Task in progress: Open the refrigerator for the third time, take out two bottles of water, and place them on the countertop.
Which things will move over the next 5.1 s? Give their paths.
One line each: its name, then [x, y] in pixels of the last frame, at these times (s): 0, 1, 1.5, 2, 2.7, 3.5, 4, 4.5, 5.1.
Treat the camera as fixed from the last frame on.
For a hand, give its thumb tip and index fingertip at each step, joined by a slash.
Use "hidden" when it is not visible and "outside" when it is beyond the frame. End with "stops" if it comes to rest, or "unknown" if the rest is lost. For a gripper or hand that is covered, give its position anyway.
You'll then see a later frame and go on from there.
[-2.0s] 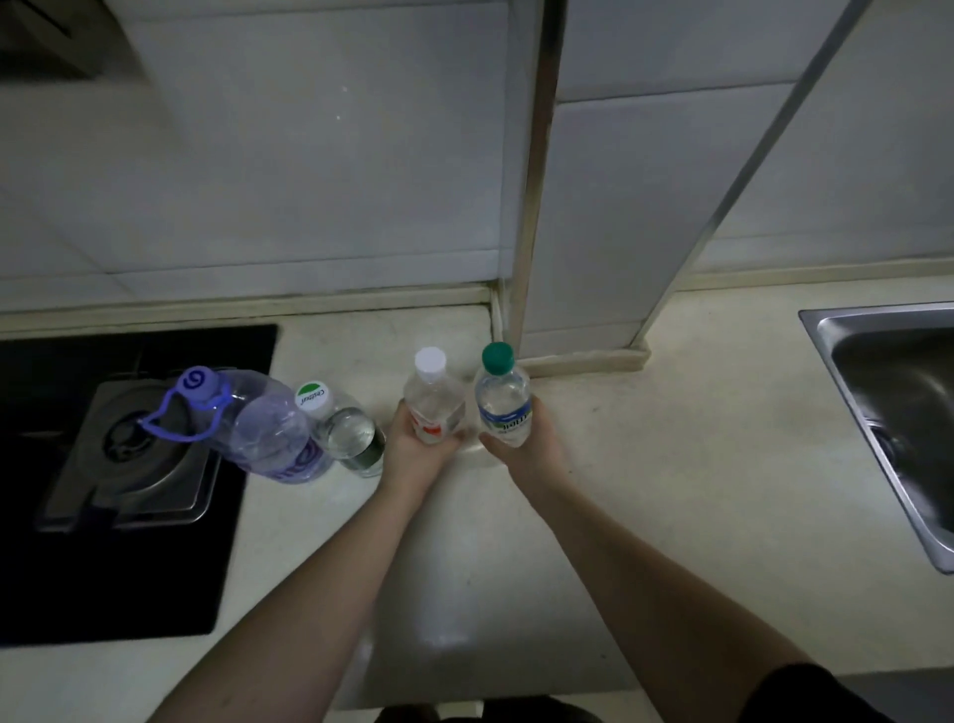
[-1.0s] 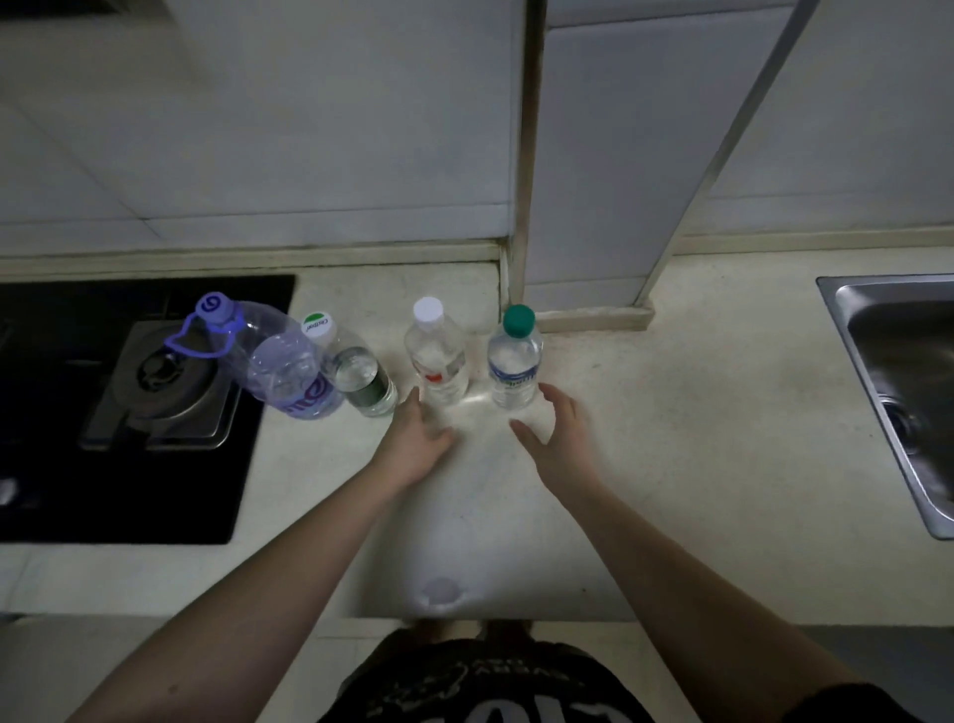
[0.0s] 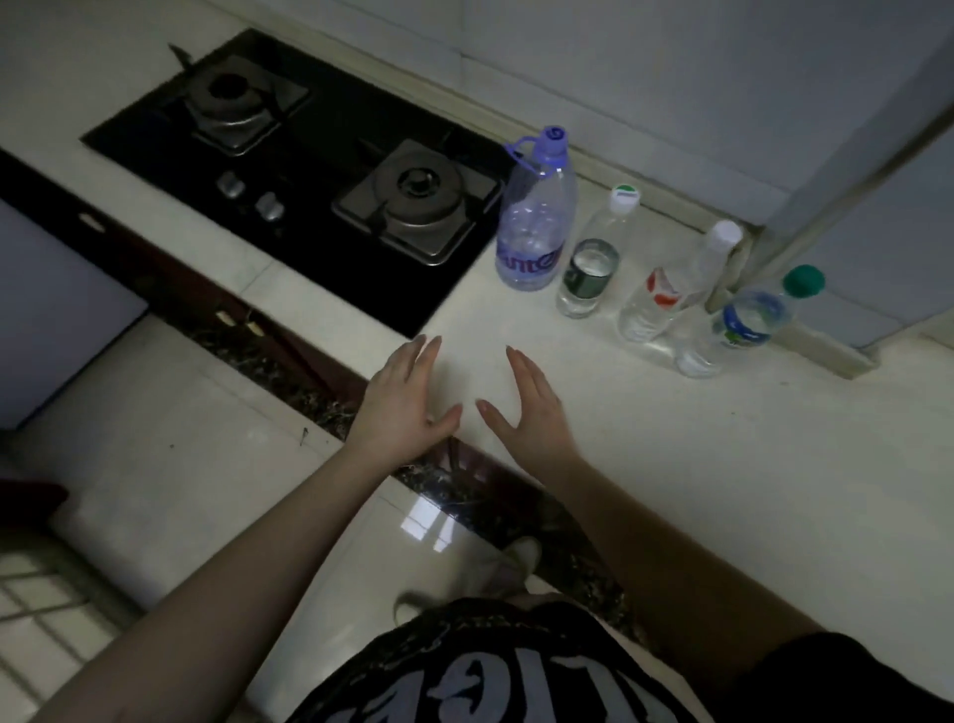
left hand: [459, 406]/[433, 338] outside outside outside outside unknown
right hand: [481, 400]/[511, 350] [16, 419]/[6, 333] outside outside outside outside unknown

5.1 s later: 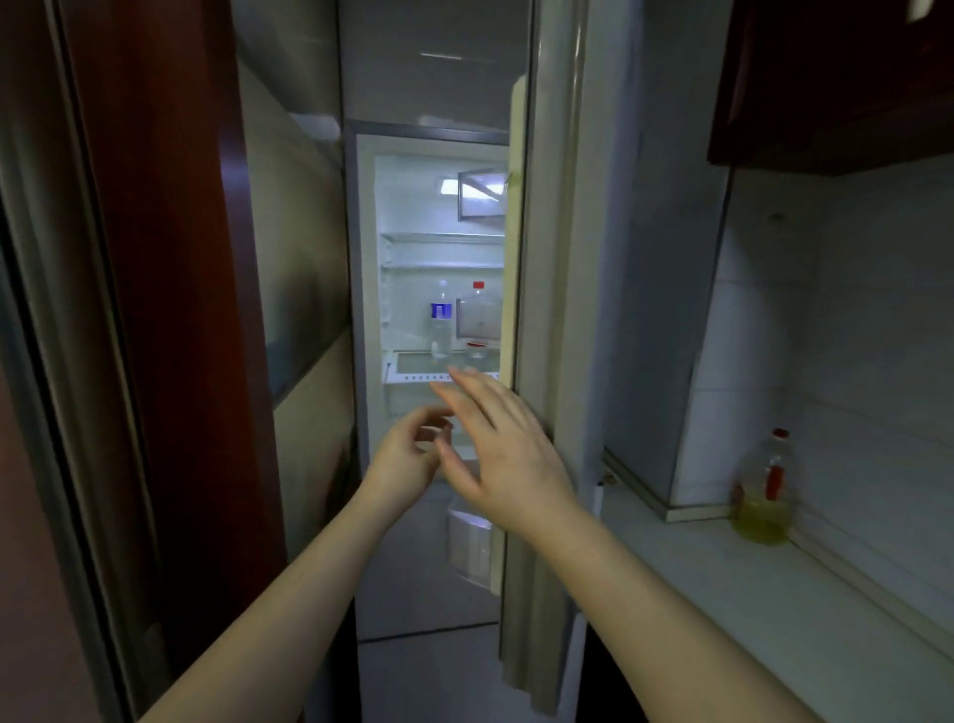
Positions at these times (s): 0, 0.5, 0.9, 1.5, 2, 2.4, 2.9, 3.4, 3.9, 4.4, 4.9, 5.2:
white upper refrigerator door: [559, 350] [700, 364] [741, 356] [688, 354] stops
left hand: [445, 436]/[459, 418] [515, 445]/[525, 427] [505, 441]/[505, 410] [469, 426]/[447, 377] [473, 383]/[453, 348] [468, 366]/[453, 334] [452, 351]/[441, 325] [448, 323]/[429, 303] [461, 332]/[423, 323] [459, 332]/[428, 323] [456, 327]/[440, 323] [455, 322]/[439, 317]
right hand: [447, 436]/[444, 380] [567, 446]/[580, 389] [553, 452]/[568, 397] [492, 420]/[505, 373] [488, 371]/[501, 335] [478, 353]/[494, 327] [463, 339]/[480, 317] [452, 316]/[473, 307] [466, 327]/[492, 320] [459, 332]/[483, 324] [460, 323]/[476, 319] [457, 319]/[471, 316]

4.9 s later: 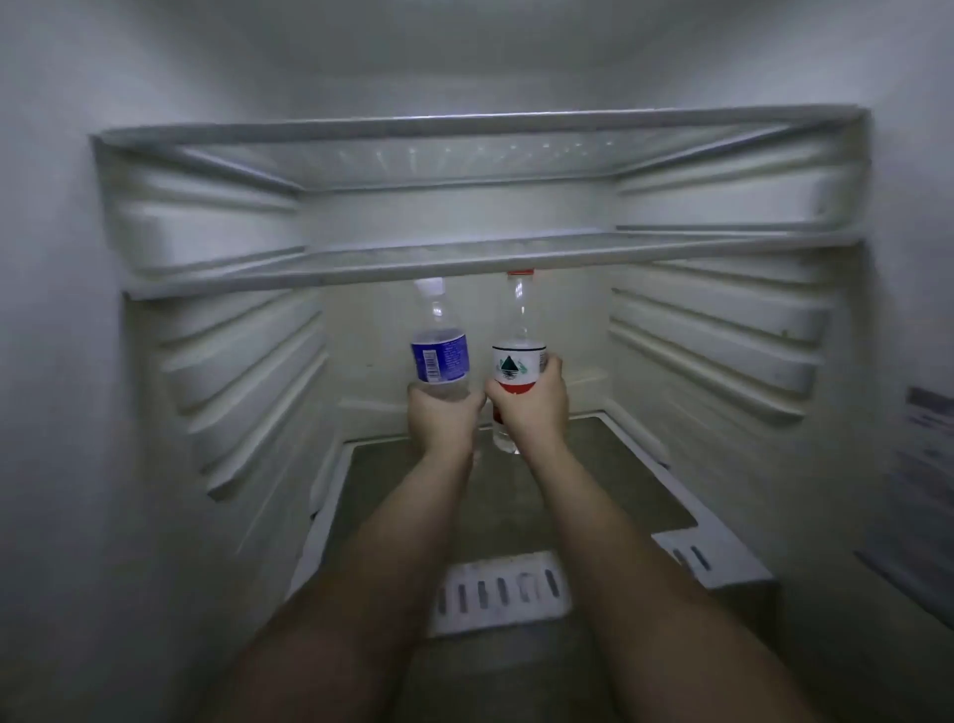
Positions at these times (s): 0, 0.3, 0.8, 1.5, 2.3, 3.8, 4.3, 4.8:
white-capped water bottle with blue label: [441, 365] [430, 359] [430, 401] [449, 518] hidden hidden hidden hidden
red-capped water bottle: [520, 362] [516, 363] [529, 398] [590, 502] hidden hidden hidden hidden
left hand: [480, 392]/[443, 384] [477, 392]/[436, 381] [484, 432]/[452, 430] [517, 593]/[502, 607] unknown
right hand: [490, 383]/[525, 365] [482, 387]/[516, 369] [484, 442]/[527, 403] [513, 591]/[580, 523] unknown

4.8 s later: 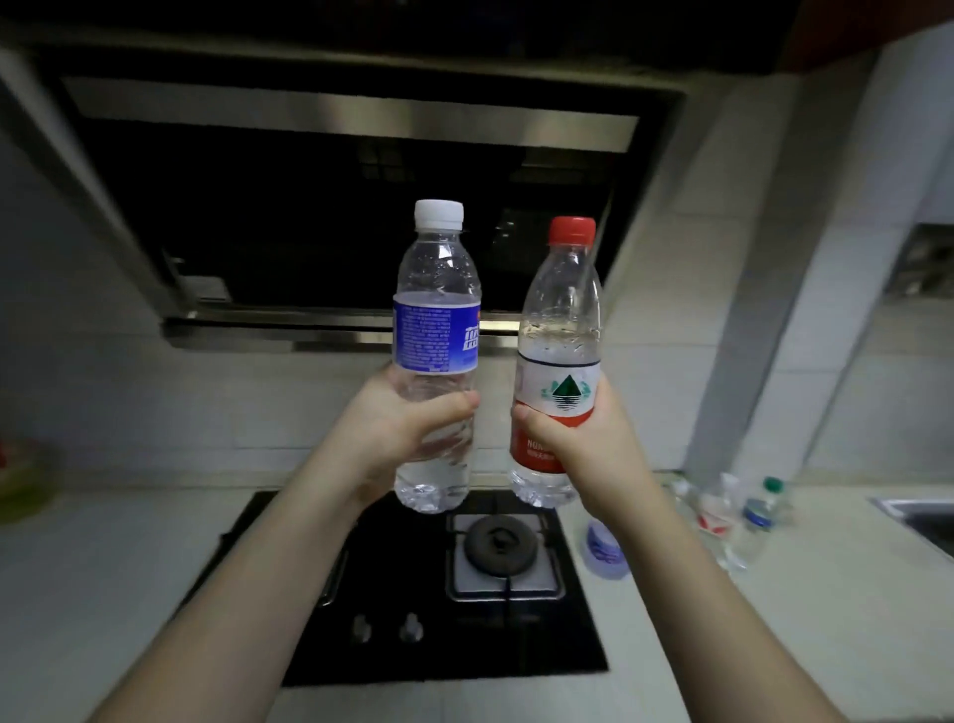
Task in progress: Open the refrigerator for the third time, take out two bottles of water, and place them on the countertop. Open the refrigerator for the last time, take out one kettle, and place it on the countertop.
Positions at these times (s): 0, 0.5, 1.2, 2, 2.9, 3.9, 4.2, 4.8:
white-capped water bottle with blue label: [437, 358] [752, 401] outside [861, 475] [796, 517] [769, 530] stops
red-capped water bottle: [556, 365] [884, 434] outside [951, 487] [846, 505] [812, 520] stops
left hand: [478, 400]/[469, 381] [818, 455]/[805, 437] outside [905, 500]/[888, 479] [831, 523]/[798, 507] [813, 555]/[776, 526] [810, 572]/[778, 560] [836, 632]/[775, 605]
right hand: [512, 412]/[536, 373] [827, 471]/[857, 435] outside [915, 503]/[935, 488] [842, 530]/[841, 513] [827, 556]/[815, 536] [838, 564]/[827, 552] [819, 598]/[795, 579]

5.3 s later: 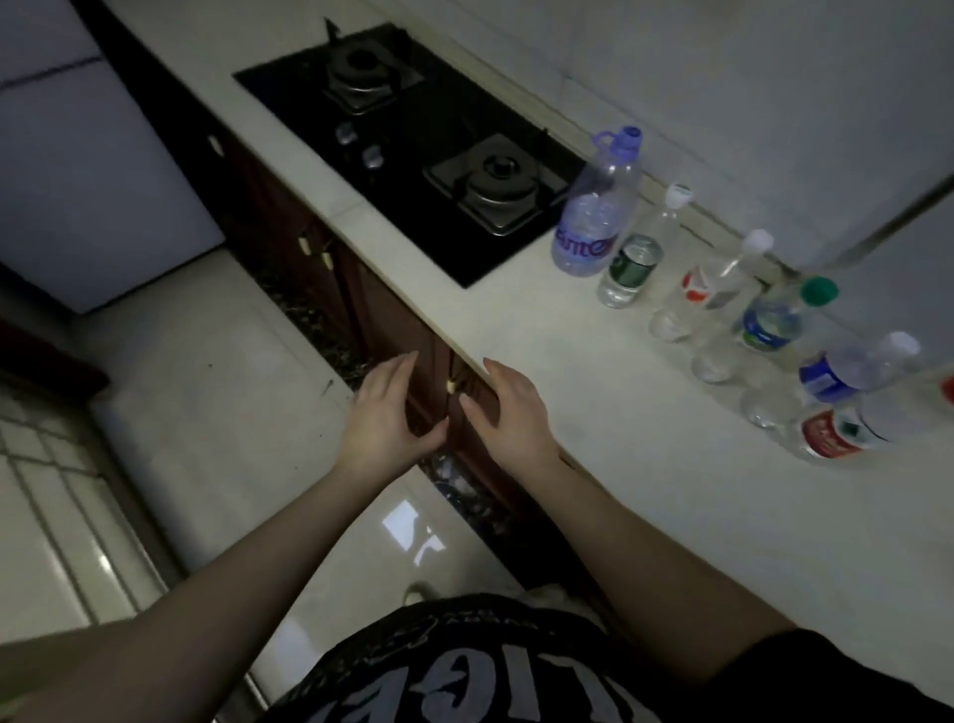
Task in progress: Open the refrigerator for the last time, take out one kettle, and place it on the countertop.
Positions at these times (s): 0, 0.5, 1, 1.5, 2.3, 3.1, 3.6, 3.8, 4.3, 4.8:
left hand: [447, 419]/[412, 355] [297, 428]/[245, 380] [223, 349]/[159, 299] [57, 256]/outside outside outside outside outside outside outside
right hand: [465, 396]/[489, 362] [305, 404]/[314, 346] [228, 310]/[223, 255] [101, 212]/[83, 149] outside outside outside outside outside outside

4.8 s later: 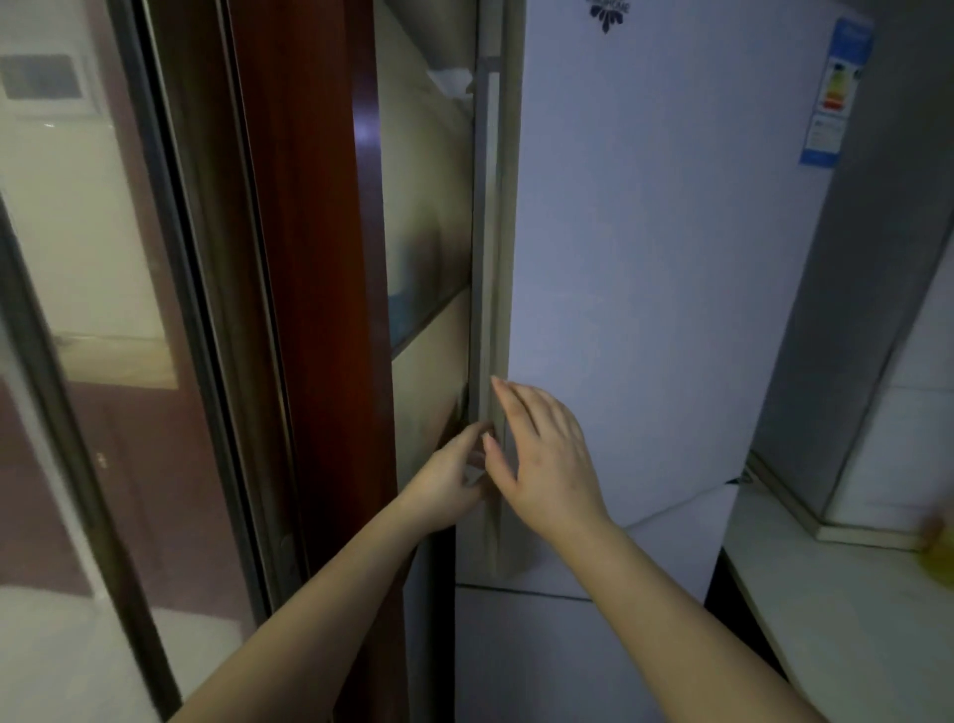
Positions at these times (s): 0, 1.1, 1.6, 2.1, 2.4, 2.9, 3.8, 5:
clear kettle with white lid: hidden hidden [704, 410] [704, 410] [704, 410] [706, 411] [707, 400] [708, 476]
white upper refrigerator door: [663, 268] [904, 384] outside [944, 360] stops
left hand: [494, 472]/[492, 420] [670, 595]/[660, 539] [669, 558]/[664, 486] [644, 501]/[648, 441] [657, 484]/[662, 426] [651, 449]/[650, 398] [625, 464]/[620, 410] [622, 538]/[611, 453]
right hand: [490, 436]/[501, 379] [750, 624]/[756, 528] [708, 566]/[725, 493] [683, 473]/[707, 429] [684, 426]/[721, 408] [669, 417]/[733, 408] [675, 406]/[725, 391] [660, 461]/[715, 437]

